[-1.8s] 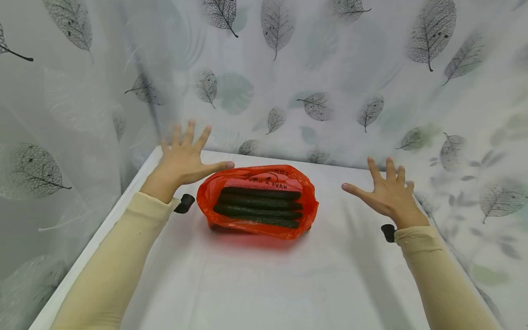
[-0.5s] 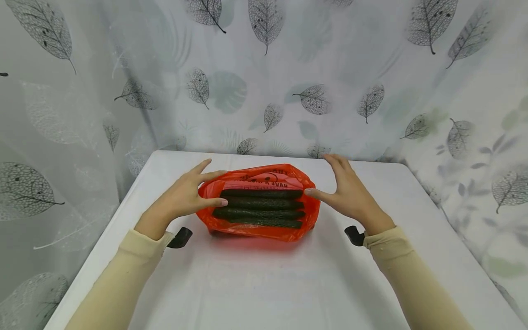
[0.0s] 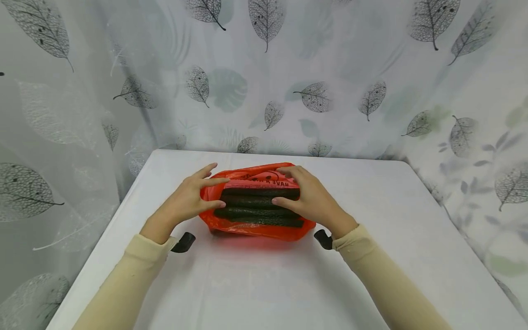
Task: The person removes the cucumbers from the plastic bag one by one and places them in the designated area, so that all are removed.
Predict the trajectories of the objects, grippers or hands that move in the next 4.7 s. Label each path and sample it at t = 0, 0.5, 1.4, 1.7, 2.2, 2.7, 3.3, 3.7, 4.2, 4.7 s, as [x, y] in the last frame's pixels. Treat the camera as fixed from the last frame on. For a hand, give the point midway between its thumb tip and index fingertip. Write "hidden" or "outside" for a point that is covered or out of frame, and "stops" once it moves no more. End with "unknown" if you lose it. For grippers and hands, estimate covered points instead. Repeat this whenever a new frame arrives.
dark green cucumber: [262, 221] [262, 221] [257, 222] [258, 224] [258, 227] [257, 225] [254, 212] [255, 198] [285, 165] [334, 152]
left hand: [228, 192] [227, 197] [218, 194] [218, 194] [218, 195] [218, 196] [218, 196] [218, 197] [216, 196] [215, 200]
right hand: [277, 186] [264, 204] [259, 221] [259, 224] [258, 225] [258, 223] [260, 211] [263, 198] [289, 171] [335, 157]

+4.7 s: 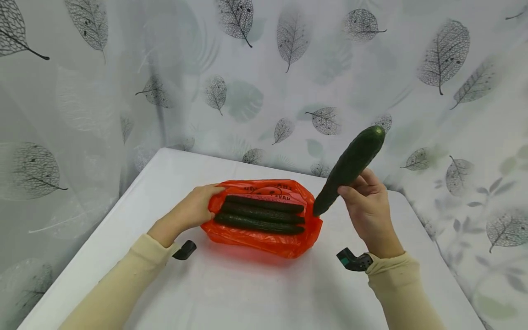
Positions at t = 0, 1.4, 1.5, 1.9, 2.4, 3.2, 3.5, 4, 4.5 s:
dark green cucumber: [346, 170] [369, 220] [370, 221] [372, 225] [374, 228] stops
right hand: [343, 175] [366, 222] [367, 223] [370, 226] [370, 229] [368, 229] [364, 219] [329, 195] [279, 193]

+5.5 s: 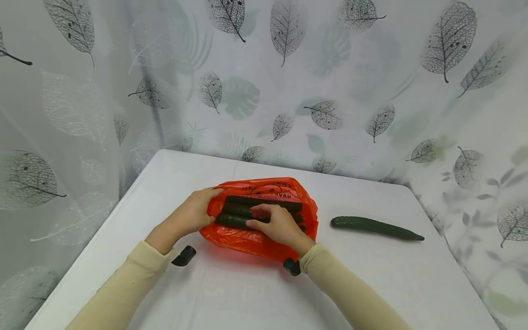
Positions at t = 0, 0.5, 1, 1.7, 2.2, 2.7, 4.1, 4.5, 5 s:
dark green cucumber: [253, 225] [256, 224] [255, 227] [254, 229] [256, 226] [259, 221] [346, 166] [352, 191] [367, 220]
right hand: [250, 216] [250, 223] [248, 226] [250, 229] [253, 226] [262, 223] [342, 172] [352, 193] [361, 221]

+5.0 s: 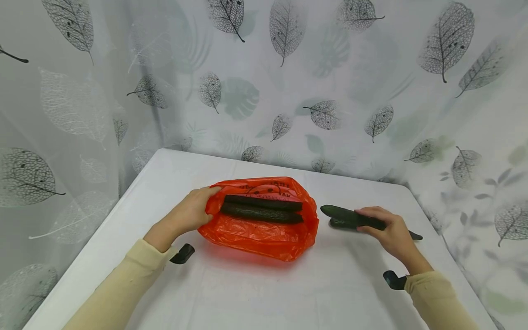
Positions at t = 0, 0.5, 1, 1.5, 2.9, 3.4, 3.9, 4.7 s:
dark green cucumber: [365, 220] [372, 236] [375, 240] stops
right hand: [360, 220] [368, 236] [369, 240] [369, 240] [326, 209] [267, 210] [258, 196] [253, 208]

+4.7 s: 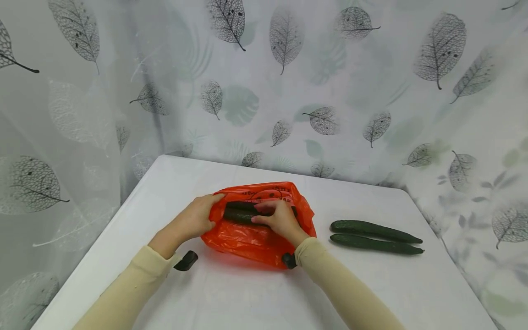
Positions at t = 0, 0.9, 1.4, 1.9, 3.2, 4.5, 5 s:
dark green cucumber: [258, 218] [257, 222] [257, 223] [258, 224] [267, 205] [324, 216] [349, 240]
right hand: [255, 213] [253, 221] [256, 222] [259, 224] [274, 213] [326, 222] [343, 240]

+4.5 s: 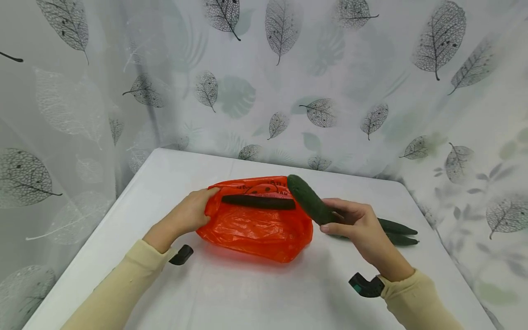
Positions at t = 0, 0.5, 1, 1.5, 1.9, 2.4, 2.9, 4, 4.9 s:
dark green cucumber: [319, 209] [345, 233] [364, 240] [372, 245] [371, 247] stops
right hand: [323, 215] [340, 233] [360, 243] [370, 248] [369, 249] [369, 247] [344, 225] [247, 185] [247, 198]

